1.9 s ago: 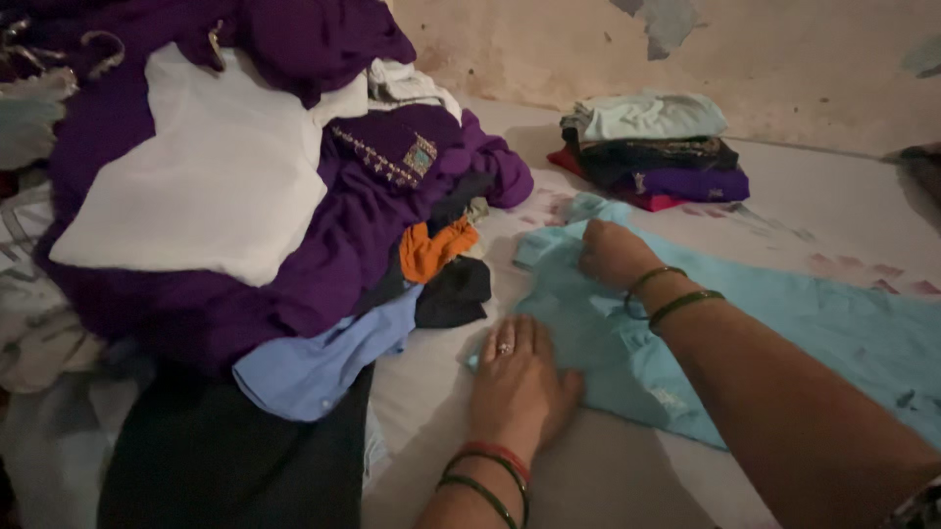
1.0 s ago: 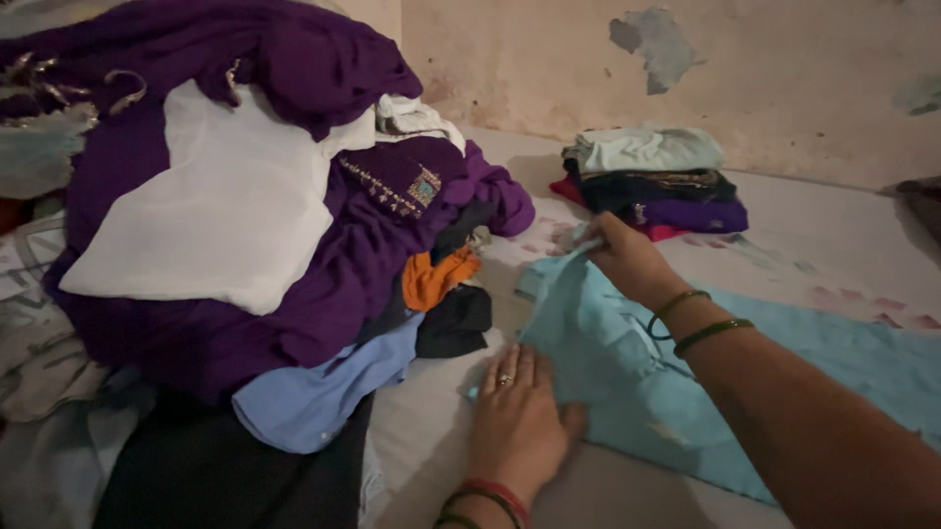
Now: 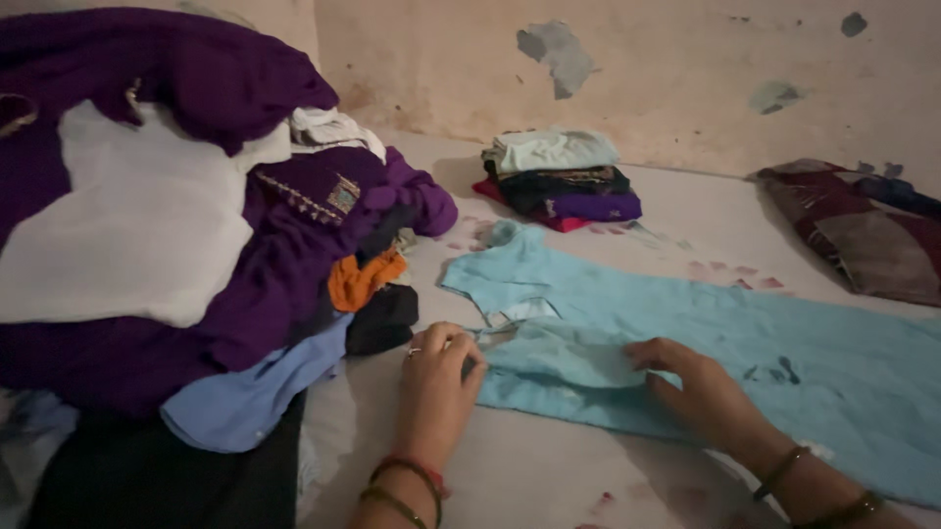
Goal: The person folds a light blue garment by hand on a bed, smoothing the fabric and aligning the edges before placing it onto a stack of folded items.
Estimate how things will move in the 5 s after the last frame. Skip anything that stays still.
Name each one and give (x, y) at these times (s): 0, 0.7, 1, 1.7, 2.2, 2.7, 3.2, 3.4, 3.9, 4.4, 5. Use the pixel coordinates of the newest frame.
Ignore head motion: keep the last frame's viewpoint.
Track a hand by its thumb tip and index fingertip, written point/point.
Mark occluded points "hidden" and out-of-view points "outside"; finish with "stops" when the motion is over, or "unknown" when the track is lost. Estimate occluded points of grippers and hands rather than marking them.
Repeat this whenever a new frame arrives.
light blue garment with white lace hem: (765, 367) (774, 374) (780, 374) (776, 370) (776, 370) (779, 365) (750, 367) stops
left hand: (483, 366)/(474, 357) (504, 368)/(523, 338) (522, 359)/(534, 342) (513, 384)/(521, 380) (526, 405)/(517, 398) (517, 396)/(517, 369) (489, 369)/(488, 350) (481, 373)/(482, 351) (420, 380)/(414, 351) (405, 360)/(410, 342) (486, 378)/(496, 366)
right hand: (651, 381)/(635, 362) (654, 378)/(649, 378) (663, 374)/(661, 381) (661, 384)/(653, 368) (661, 391)/(650, 382) (654, 357)/(644, 350) (540, 369)/(528, 345) (536, 376)/(528, 343) stops

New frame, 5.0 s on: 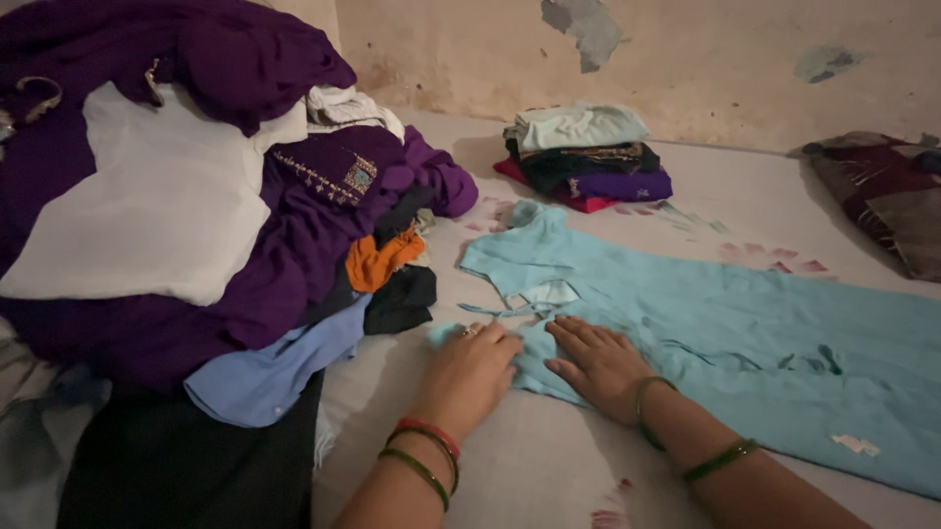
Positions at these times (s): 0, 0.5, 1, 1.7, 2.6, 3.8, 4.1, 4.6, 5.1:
light blue garment with white lace hem: (791, 360) (789, 361) (788, 358) (789, 359) (787, 359) (811, 360) (808, 363) stops
left hand: (504, 365)/(514, 352) (502, 362)/(502, 359) (500, 373)/(486, 372) (492, 379)/(475, 359) (585, 330)/(566, 296) (579, 355)/(573, 320) (568, 354)/(557, 315) (515, 338)/(501, 295) (514, 329)/(498, 292)
right hand: (553, 364)/(553, 324) (553, 365)/(554, 326) (548, 365)/(549, 325) (542, 357)/(524, 334) (545, 383)/(536, 353) (594, 371)/(593, 330) stops

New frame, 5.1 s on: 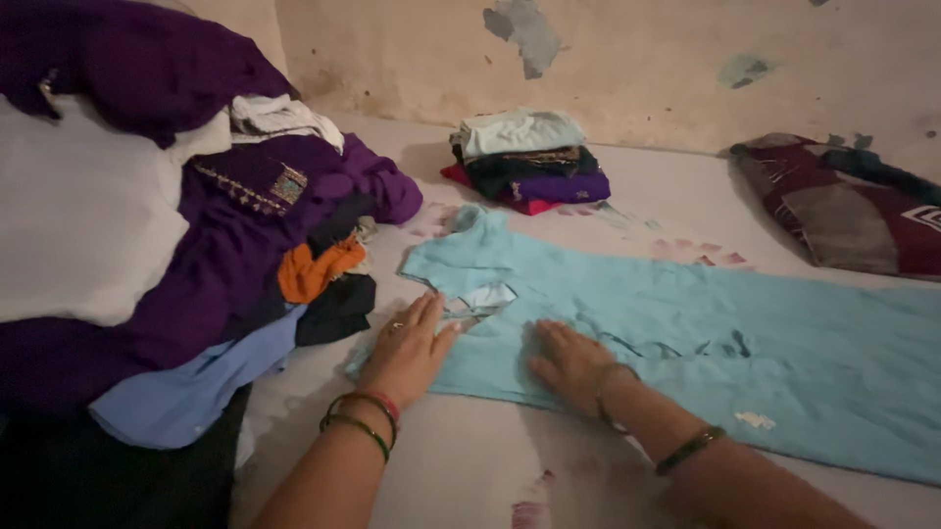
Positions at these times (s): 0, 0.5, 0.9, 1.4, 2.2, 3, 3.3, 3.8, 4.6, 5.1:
light blue garment with white lace hem: (720, 350) (714, 325) (714, 325) (703, 332) (689, 353) (608, 339) (586, 346) (558, 315) (650, 330) (642, 340)
left hand: (456, 335)/(441, 299) (462, 313)/(458, 294) (554, 259)/(549, 253) (548, 243)/(547, 246) (517, 330)/(508, 308) (415, 262)/(411, 255) (417, 253)/(405, 245) (418, 244)/(419, 248) (425, 278)/(422, 273) (407, 300)/(396, 299)
right hand: (536, 367)/(541, 328) (572, 303)/(561, 278) (685, 269)/(678, 259) (675, 285)/(671, 264) (714, 368)/(714, 357) (562, 291)/(570, 287) (535, 254)/(544, 253) (511, 215)/(497, 230) (526, 313)/(504, 295) (491, 329)/(477, 313)

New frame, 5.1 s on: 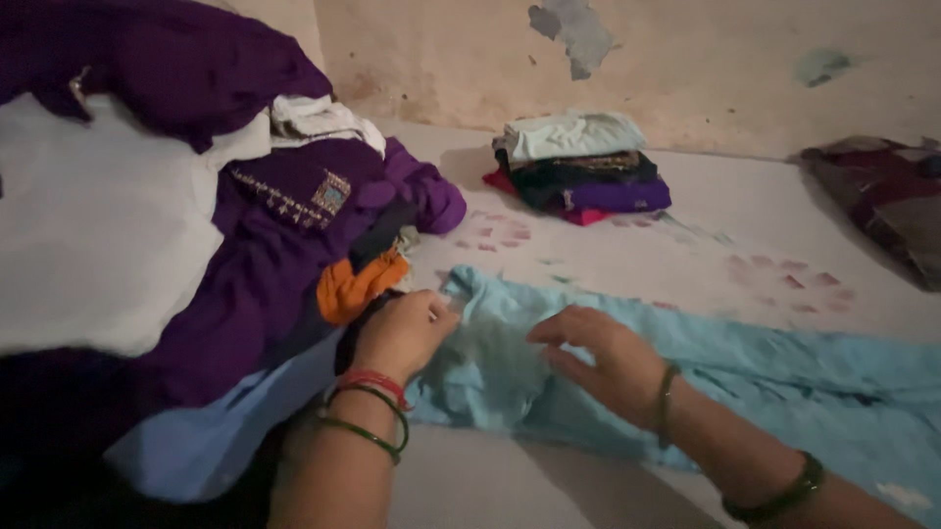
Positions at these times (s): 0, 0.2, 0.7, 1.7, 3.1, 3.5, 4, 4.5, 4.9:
light blue garment with white lace hem: (809, 404) (816, 412) (797, 406) (829, 400) (815, 405) (810, 404) (838, 408) (819, 436) (847, 455)
left hand: (456, 321)/(441, 318) (466, 367)/(448, 328) (466, 357)/(447, 355) (526, 276)/(523, 258) (531, 351)/(497, 293) (531, 318)/(493, 291) (550, 314)/(511, 289) (880, 392)/(850, 367) outside/(915, 379)
right hand: (558, 359)/(540, 339) (520, 401)/(514, 367) (521, 413)/(514, 362) (626, 309)/(628, 282) (592, 347)/(612, 314) (596, 349)/(612, 325) (622, 336)/(627, 308) outside outside

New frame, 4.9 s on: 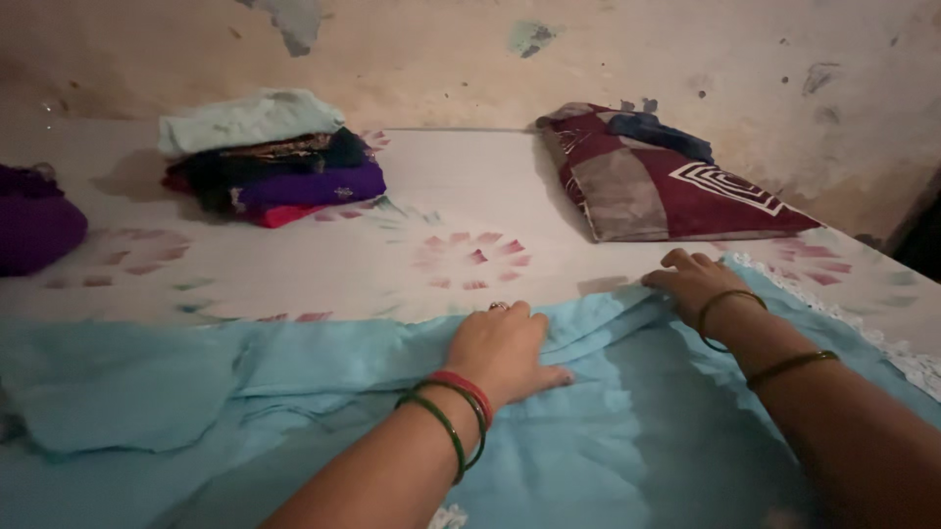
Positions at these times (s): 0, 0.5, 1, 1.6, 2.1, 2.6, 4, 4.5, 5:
light blue garment with white lace hem: (507, 426) (498, 424) (505, 427) (506, 424) (518, 432) (544, 437) (513, 428) (499, 425) (480, 410)
left hand: (561, 376)/(531, 343) (535, 344)/(530, 326) (554, 350)/(552, 342) (556, 344)/(556, 331) (536, 327)/(542, 315) (543, 402)/(558, 401) (692, 404)/(683, 381) (703, 422)/(698, 410) (683, 383)/(657, 342)
right hand: (684, 298)/(646, 281) (699, 325)/(661, 287) (682, 294)/(666, 276) (720, 263)/(711, 252) (769, 282)/(763, 267) (859, 368)/(841, 346) (899, 344)/(880, 343) (882, 384)/(859, 381) (689, 308)/(694, 269)

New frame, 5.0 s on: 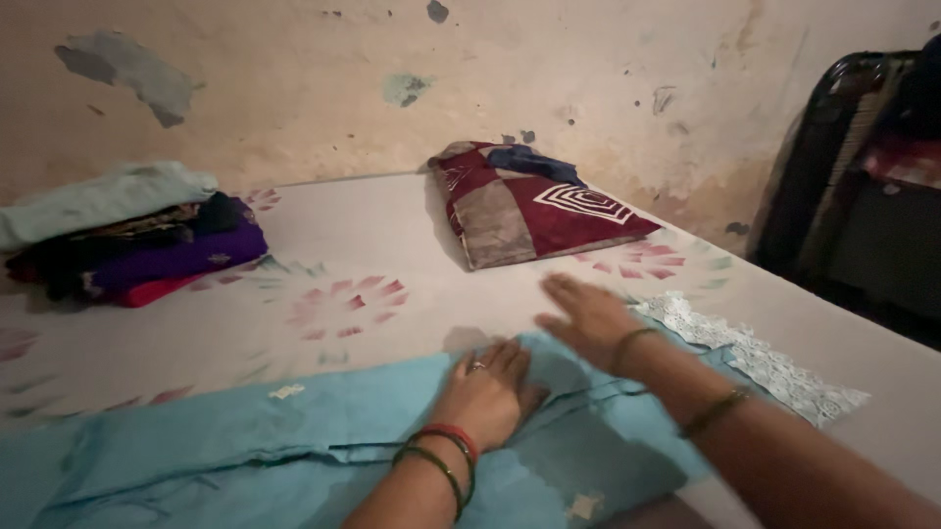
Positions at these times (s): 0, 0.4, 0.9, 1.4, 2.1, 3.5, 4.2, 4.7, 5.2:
light blue garment with white lace hem: (360, 453) (368, 457) (368, 454) (348, 468) (322, 473) (333, 468) (337, 465) (365, 468) (303, 477)
left hand: (543, 391)/(524, 356) (547, 391)/(525, 350) (546, 390)/(524, 350) (487, 388)/(492, 372) (272, 471)/(270, 443) (263, 431)/(241, 386) (260, 435)/(241, 389) (398, 364)/(393, 326) (449, 389)/(445, 356)
right hand: (545, 320)/(549, 283) (573, 348)/(599, 312) (622, 342)/(662, 316) (538, 364)/(556, 335) (386, 455)/(381, 421) (304, 372)/(314, 328) (369, 406)/(416, 354) (431, 398)/(488, 353) (467, 374)/(491, 338)

